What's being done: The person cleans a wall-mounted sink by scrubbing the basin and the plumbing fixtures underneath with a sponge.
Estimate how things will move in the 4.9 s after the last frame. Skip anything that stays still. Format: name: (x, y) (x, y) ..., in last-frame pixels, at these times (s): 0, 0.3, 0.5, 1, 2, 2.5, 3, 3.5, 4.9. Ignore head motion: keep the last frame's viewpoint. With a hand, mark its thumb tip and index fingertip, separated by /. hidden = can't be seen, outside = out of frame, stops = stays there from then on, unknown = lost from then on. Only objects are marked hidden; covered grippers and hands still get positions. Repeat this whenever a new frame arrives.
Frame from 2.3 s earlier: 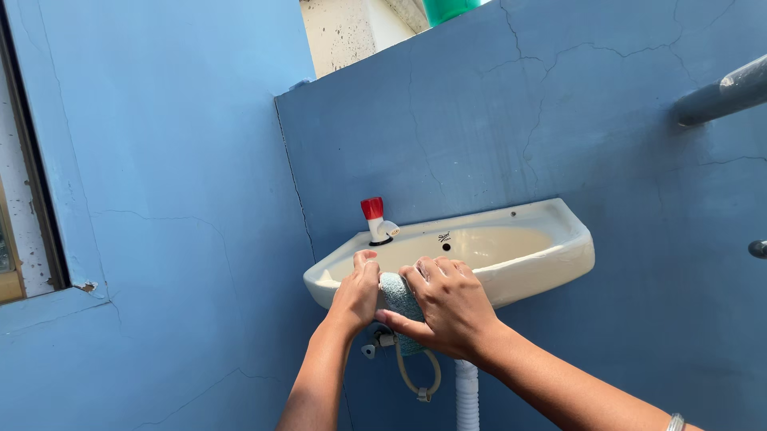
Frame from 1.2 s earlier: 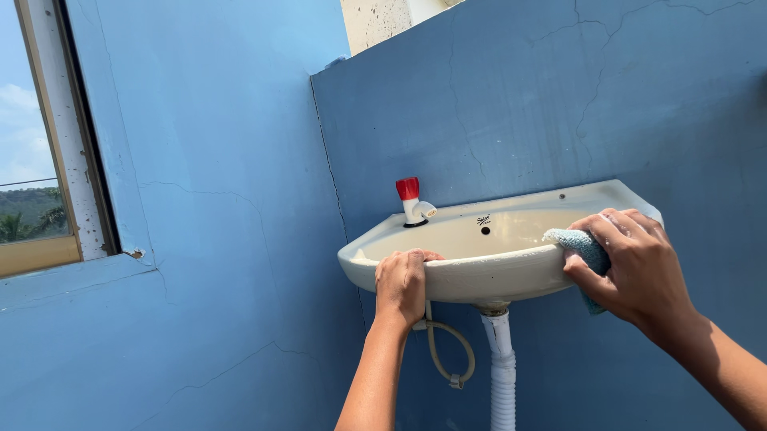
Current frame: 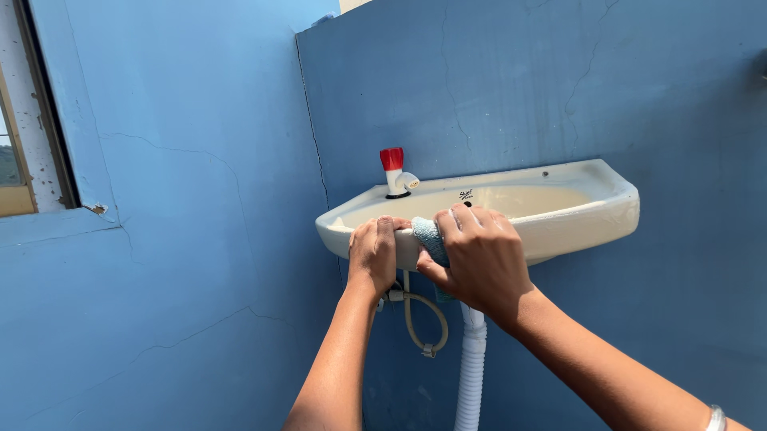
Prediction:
light blue scrubbing sponge: (430, 243) (572, 219) (465, 239) (595, 214) (457, 238) (573, 224) (419, 238) (539, 228) (509, 247)
left hand: (381, 215)/(411, 227) (381, 216)/(413, 230) (381, 215)/(415, 229) (378, 211)/(413, 228) (376, 213)/(412, 232) (378, 212)/(414, 230) (380, 212)/(409, 224) (376, 211)/(416, 234) (377, 221)/(414, 250)
right hand: (421, 252)/(449, 226) (550, 209)/(567, 198) (453, 230)/(481, 213) (570, 202)/(578, 195) (445, 231)/(476, 222) (562, 212)/(569, 204) (407, 239)/(433, 221) (524, 235)/(536, 201) (525, 286)/(478, 285)

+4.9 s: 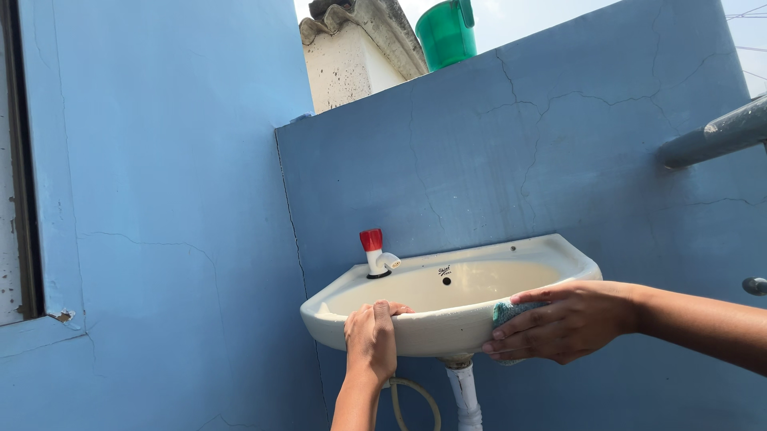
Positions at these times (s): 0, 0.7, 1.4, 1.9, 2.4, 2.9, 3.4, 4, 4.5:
light blue scrubbing sponge: (512, 318) (527, 310) (504, 309) (429, 309) (367, 309) (332, 306) (343, 305) (356, 303) (346, 301)
left hand: (378, 301)/(415, 326) (379, 296)/(416, 318) (374, 300)/(404, 299) (329, 288)/(345, 280) (317, 287)/(339, 288) (314, 290)/(347, 297) (316, 285)/(341, 291) (305, 281)/(334, 284) (318, 283)/(339, 291)
right hand: (532, 357)/(488, 361) (541, 353)/(501, 352) (508, 362)/(479, 337) (342, 326)/(362, 308) (371, 325)/(380, 296) (345, 326)/(356, 300) (335, 314)/(349, 308) (322, 312)/(336, 297) (330, 318)/(339, 316)

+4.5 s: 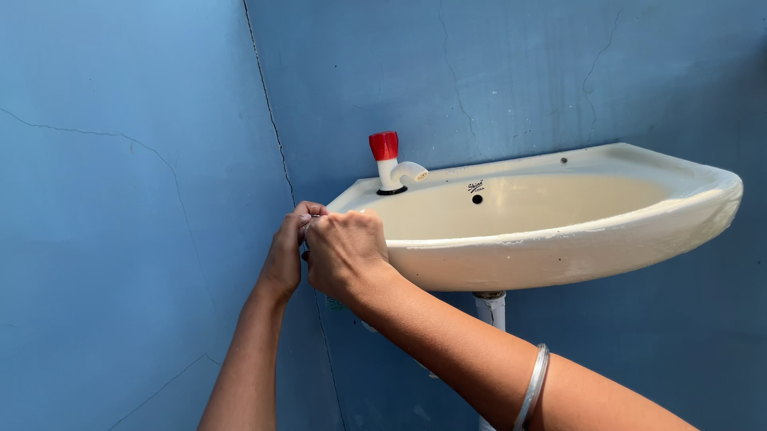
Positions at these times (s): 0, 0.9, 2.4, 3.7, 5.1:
light blue scrubbing sponge: (343, 233) (320, 230) (325, 245) (294, 229) (320, 263)
left hand: (302, 210)/(328, 221) (338, 230)/(291, 219) (298, 223)/(282, 219) (280, 215)/(279, 209) (288, 247)/(284, 241)
right hand: (322, 255)/(333, 252) (362, 300)/(393, 255) (349, 249)/(370, 257) (331, 212)/(301, 194) (325, 186)/(320, 162)

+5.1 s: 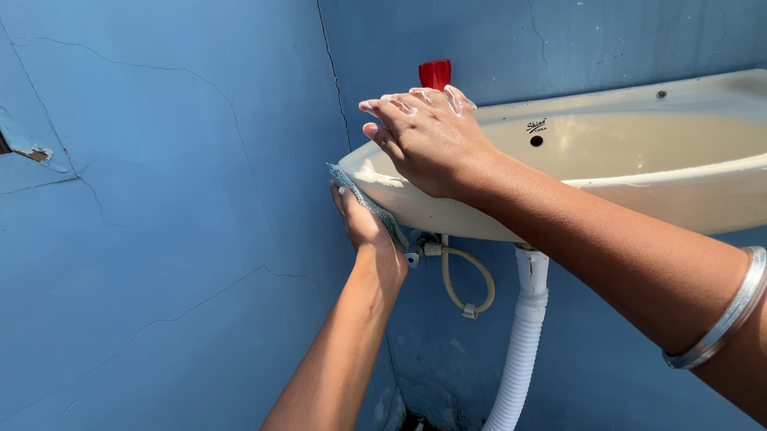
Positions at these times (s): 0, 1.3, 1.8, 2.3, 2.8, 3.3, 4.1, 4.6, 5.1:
light blue scrubbing sponge: (369, 205) (366, 203) (350, 145) (373, 151) (386, 192) (358, 195) (374, 206) (354, 184) (350, 166)
left hand: (339, 188)/(338, 182) (344, 191)/(341, 180) (338, 148)/(336, 127) (360, 147)/(363, 126) (367, 181)/(341, 173) (331, 172)/(358, 162) (351, 196)/(340, 186) (339, 170)/(334, 149) (334, 153)/(334, 132)
right hand: (370, 130)/(370, 104) (383, 128)/(373, 103) (388, 126)/(372, 100) (386, 127)/(372, 95) (381, 125)/(371, 98) (378, 130)/(372, 104) (364, 139)/(375, 112) (378, 151)/(364, 126) (355, 134)/(364, 119)

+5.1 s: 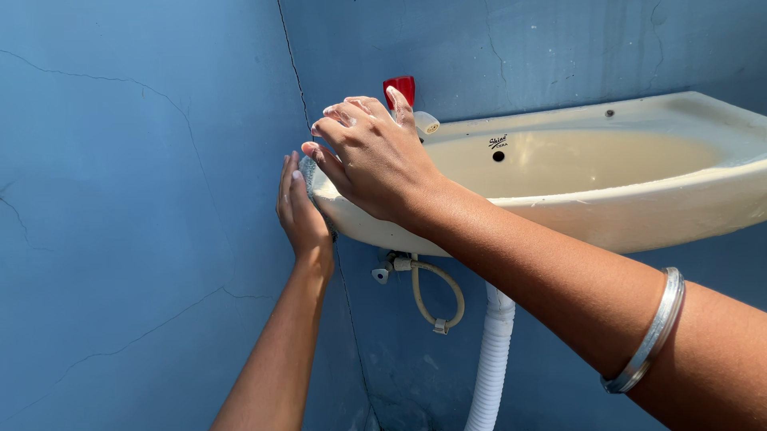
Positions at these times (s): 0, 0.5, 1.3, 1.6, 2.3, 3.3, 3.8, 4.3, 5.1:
light blue scrubbing sponge: (310, 180) (342, 206) (330, 168) (324, 216) (322, 213) (312, 183) (334, 228) (338, 190) (329, 190)
left hand: (293, 167)/(294, 145) (329, 201)/(298, 182) (324, 180)/(306, 147) (295, 194)/(320, 187) (294, 201)/(294, 195) (304, 189)/(294, 158) (309, 212)/(291, 193) (331, 196)/(307, 164) (317, 198)/(297, 171)
right hand: (312, 148)/(322, 133) (310, 150)/(327, 130) (306, 155)/(324, 125) (302, 154)/(323, 127) (299, 152)/(321, 126) (299, 149)/(324, 127) (367, 161)/(334, 144) (383, 173)/(376, 167) (375, 171)/(373, 172)

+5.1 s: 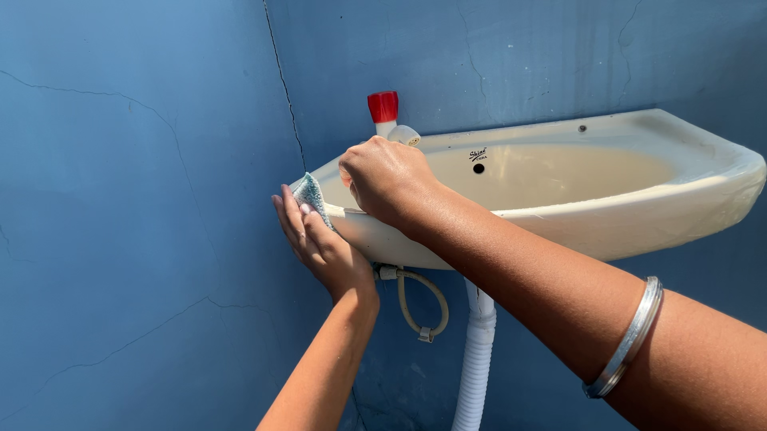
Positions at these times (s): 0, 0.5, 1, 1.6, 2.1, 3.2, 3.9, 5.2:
light blue scrubbing sponge: (314, 204) (330, 214) (322, 220) (334, 233) (326, 239) (345, 232) (318, 220) (301, 224)
left hand: (300, 211)/(283, 185) (313, 214)/(286, 205) (301, 211)/(285, 203) (312, 218)/(282, 202) (316, 227)/(296, 220) (291, 217)/(329, 200) (272, 188)/(307, 174) (267, 189)/(303, 183)
right hand: (359, 184)/(357, 185) (361, 187)/(357, 186) (363, 186)/(357, 186) (338, 161)/(348, 171) (312, 284)/(316, 203) (385, 276)/(352, 231) (336, 246)/(351, 216) (316, 235)/(309, 213)

